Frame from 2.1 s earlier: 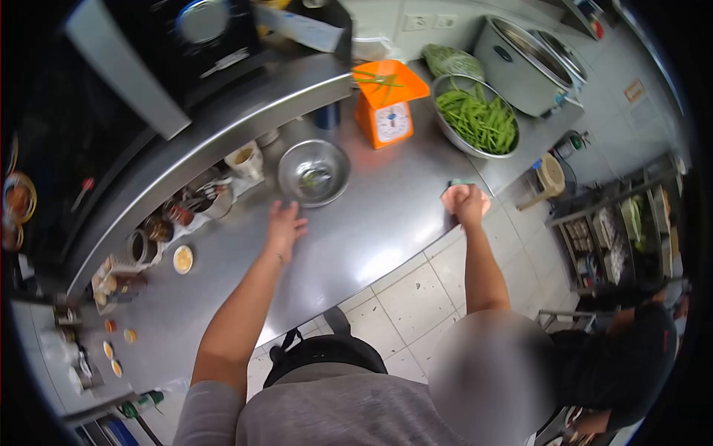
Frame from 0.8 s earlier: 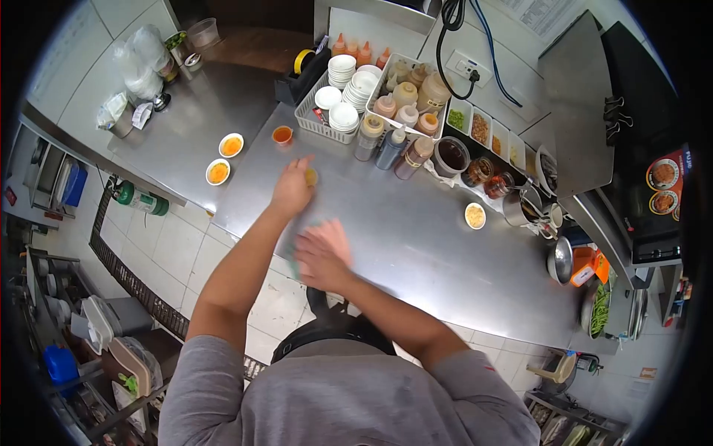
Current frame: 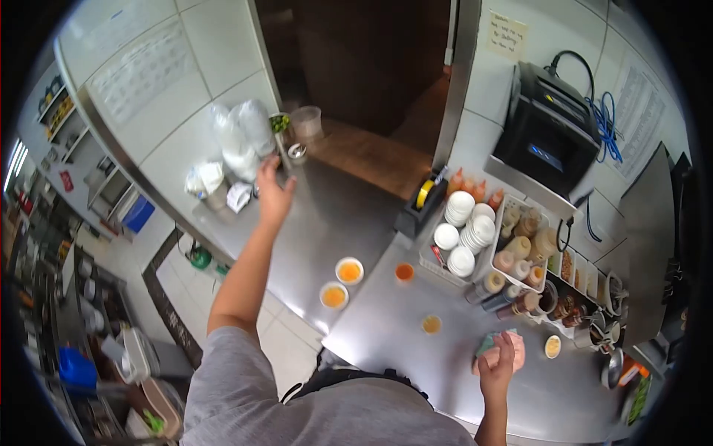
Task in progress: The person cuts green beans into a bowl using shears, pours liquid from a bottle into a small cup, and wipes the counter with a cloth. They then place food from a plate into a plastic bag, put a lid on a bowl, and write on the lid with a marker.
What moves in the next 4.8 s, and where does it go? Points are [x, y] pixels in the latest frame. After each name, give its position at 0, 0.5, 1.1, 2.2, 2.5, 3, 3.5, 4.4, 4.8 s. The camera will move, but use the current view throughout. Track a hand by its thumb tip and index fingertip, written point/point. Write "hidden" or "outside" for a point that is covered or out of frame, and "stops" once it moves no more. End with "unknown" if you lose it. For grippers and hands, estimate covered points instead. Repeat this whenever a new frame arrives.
slim bundle of plastic bags on a holder: [256, 126] [262, 133] [254, 120] [283, 137] [295, 170] [297, 180] [310, 175] [280, 151] [280, 151]
clear plastic bag: hidden hidden hidden hidden hidden [290, 169] [330, 147] [332, 202] [267, 285]
left hand: [293, 178]/[278, 156] [253, 108]/[249, 94] [238, 83]/[235, 84] [275, 129]/[275, 121] [305, 170]/[307, 162] [306, 201]/[291, 173] [309, 192]/[295, 173] [281, 182]/[280, 188] [271, 239]/[259, 241]
right hand: [484, 359]/[495, 339] [400, 349]/[407, 341] [385, 332]/[392, 323] [330, 266]/[335, 251] [273, 179]/[261, 154] [280, 161]/[278, 157] [360, 81]/[364, 87] [448, 226]/[451, 236] [266, 238]/[275, 217]

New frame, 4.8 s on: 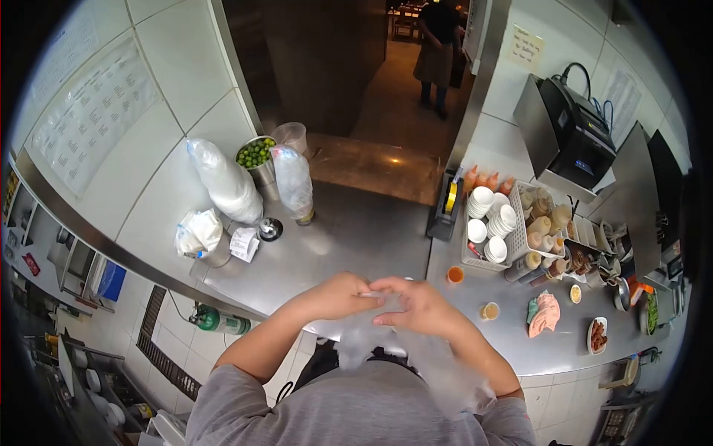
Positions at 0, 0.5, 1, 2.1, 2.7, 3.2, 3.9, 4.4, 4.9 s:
small cup of yellow sauce: [490, 311] [490, 311] [490, 311] [488, 309] [505, 330] [506, 335] [464, 341] [299, 366] [221, 336]
clear plastic bag: [407, 348] [292, 163] [300, 225] [466, 338] [505, 343] [525, 335] [477, 341] [282, 362] [215, 336]
white plate of fried meat: [597, 336] [597, 336] [597, 336] [597, 336] [597, 336] [596, 336] [504, 322] [378, 234] [369, 213]
left hand: [375, 298]/[354, 304] [256, 147]/[265, 143] [286, 214]/[300, 216] [441, 318]/[462, 309] [493, 341]/[511, 320] [512, 338]/[528, 315] [451, 346]/[475, 314] [250, 371]/[265, 336] [204, 339]/[213, 310]
right hand: [391, 303]/[390, 277] [299, 144]/[298, 147] [332, 201]/[334, 204] [493, 312]/[505, 304] [523, 336]/[526, 331] [592, 346]/[589, 343] [527, 340]/[520, 329] [397, 251]/[394, 248] [334, 271]/[350, 248]

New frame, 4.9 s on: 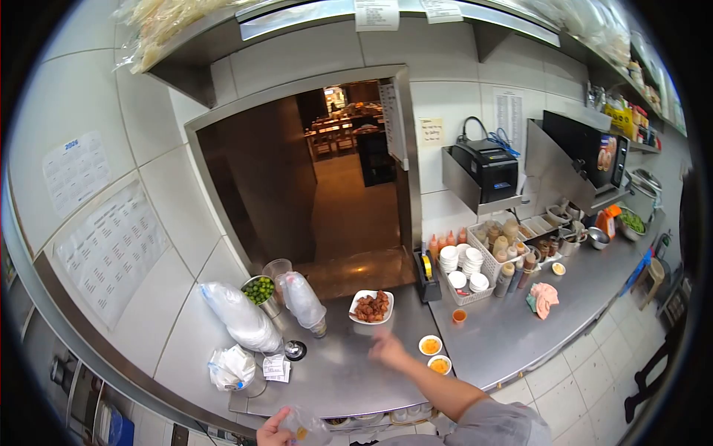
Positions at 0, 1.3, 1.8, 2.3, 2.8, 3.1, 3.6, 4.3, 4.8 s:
small cup of yellow sauce: [302, 433] hidden hidden hidden [547, 413] [547, 418] [539, 429] [515, 364] [501, 326]
clear plastic bag: [303, 427] [580, 411] [557, 424] [538, 394] [544, 408] [544, 414] [538, 425] [511, 361] [505, 324]
left hand: [295, 433]/[292, 408] [584, 419]/[569, 432] [597, 406]/[601, 404] [564, 392]/[567, 395] [568, 399]/[566, 399] [571, 397]/[568, 401] [565, 409]/[565, 406] [522, 327]/[519, 328] [537, 357]/[538, 342]
right hand: [370, 351]/[374, 330] [619, 399]/[636, 375] [587, 422]/[577, 425] [562, 405]/[564, 403] [573, 402]/[571, 402] [575, 406]/[577, 401] [566, 408]/[569, 408] [532, 365]/[533, 353] [556, 342]/[553, 344]

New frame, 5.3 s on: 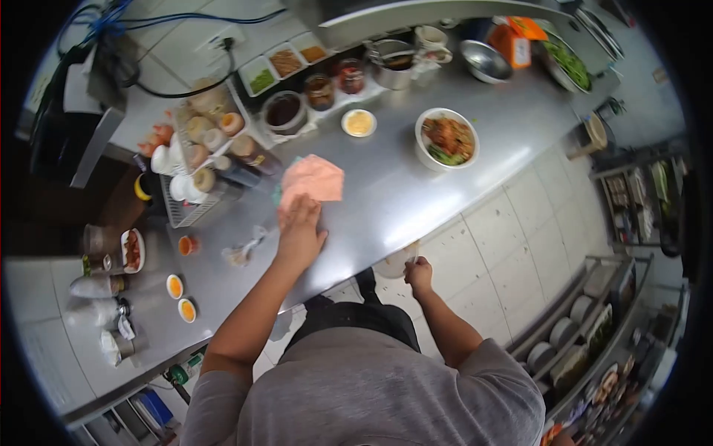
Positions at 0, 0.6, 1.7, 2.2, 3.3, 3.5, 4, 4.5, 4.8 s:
white paper bowl of food: [447, 139] [447, 139] [447, 139] [447, 139] [447, 139] [447, 141] [398, 198] [389, 207] [379, 224]
clear round plastic lid: [397, 260] [414, 282] [365, 241] [390, 190] [502, 152] [458, 136] [412, 193] [396, 199] [381, 216]
clear round plastic lid: [397, 260] [414, 282] [388, 207] [412, 280] hidden hidden hidden hidden hidden
left hand: [325, 227]/[319, 204] [403, 266]/[415, 247] [345, 223]/[349, 218] [384, 246]/[382, 228] [480, 181]/[482, 167] [452, 109]/[431, 99] [410, 187]/[400, 155] [388, 172]/[386, 157] [373, 181]/[381, 180]
right hand: [409, 257]/[409, 256] [452, 257]/[446, 250] [423, 199]/[421, 203] [433, 268]/[428, 264] [524, 155]/[518, 146] [488, 130]/[487, 126] [427, 195]/[436, 172] [415, 186]/[411, 165] [407, 206]/[403, 180]

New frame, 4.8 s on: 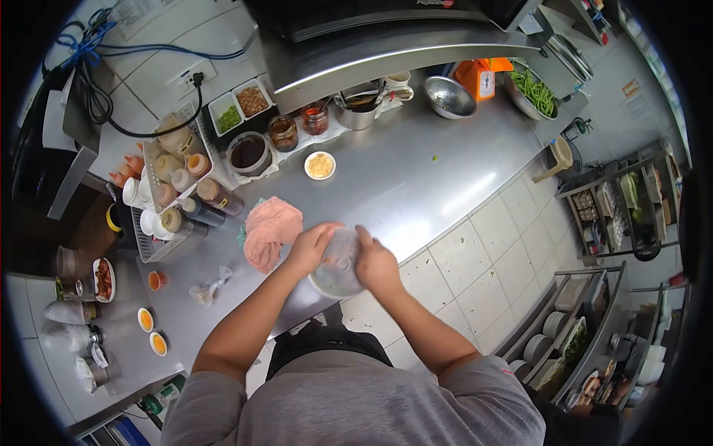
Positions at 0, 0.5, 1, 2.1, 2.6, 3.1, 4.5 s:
pink and green cloth: [271, 232] [269, 228] [388, 166] [394, 331] [377, 232] stops
white paper bowl of food: [339, 265] [274, 310] [264, 306] [249, 242] [232, 253] [201, 274] [199, 275]
clear round plastic lid: [339, 262] [270, 310] [265, 302] [246, 240] [227, 254] [195, 272] [200, 274]
left hand: [331, 227]/[339, 225] [311, 315]/[293, 276] [302, 323]/[286, 282] [287, 233]/[270, 202] [209, 306]/[207, 310] [102, 238]/[113, 244] [159, 345]/[161, 344]
right hand: [364, 250]/[361, 225] [264, 248]/[255, 227] [384, 168]/[379, 166] [380, 321]/[379, 321] [237, 260]/[242, 214] [199, 276]/[195, 242] [118, 246]/[120, 244]

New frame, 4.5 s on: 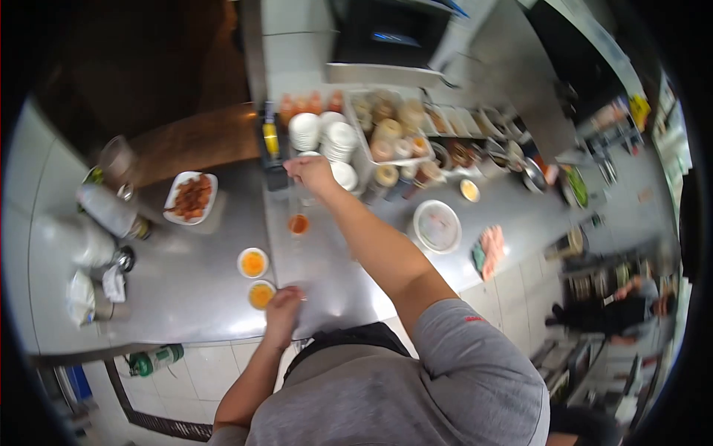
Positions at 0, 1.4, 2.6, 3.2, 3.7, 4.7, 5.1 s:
white paper bowl of food: [436, 227] [425, 225] [491, 233] [452, 236] stops
clear round plastic lid: [438, 226] [422, 225] [502, 232] [454, 234] [454, 234] [457, 234] [460, 235]
left hand: [301, 293]/[303, 293] [417, 224]/[409, 219] [475, 228]/[471, 220] [346, 170]/[346, 160] [278, 102]/[276, 99] [444, 234]/[438, 236] [449, 240]/[443, 241]
right hand: [294, 166]/[295, 166] [449, 205]/[437, 207] [493, 221]/[480, 216] [486, 224]/[484, 225] [481, 232]/[483, 228] [470, 230]/[473, 224] [466, 233]/[469, 235]

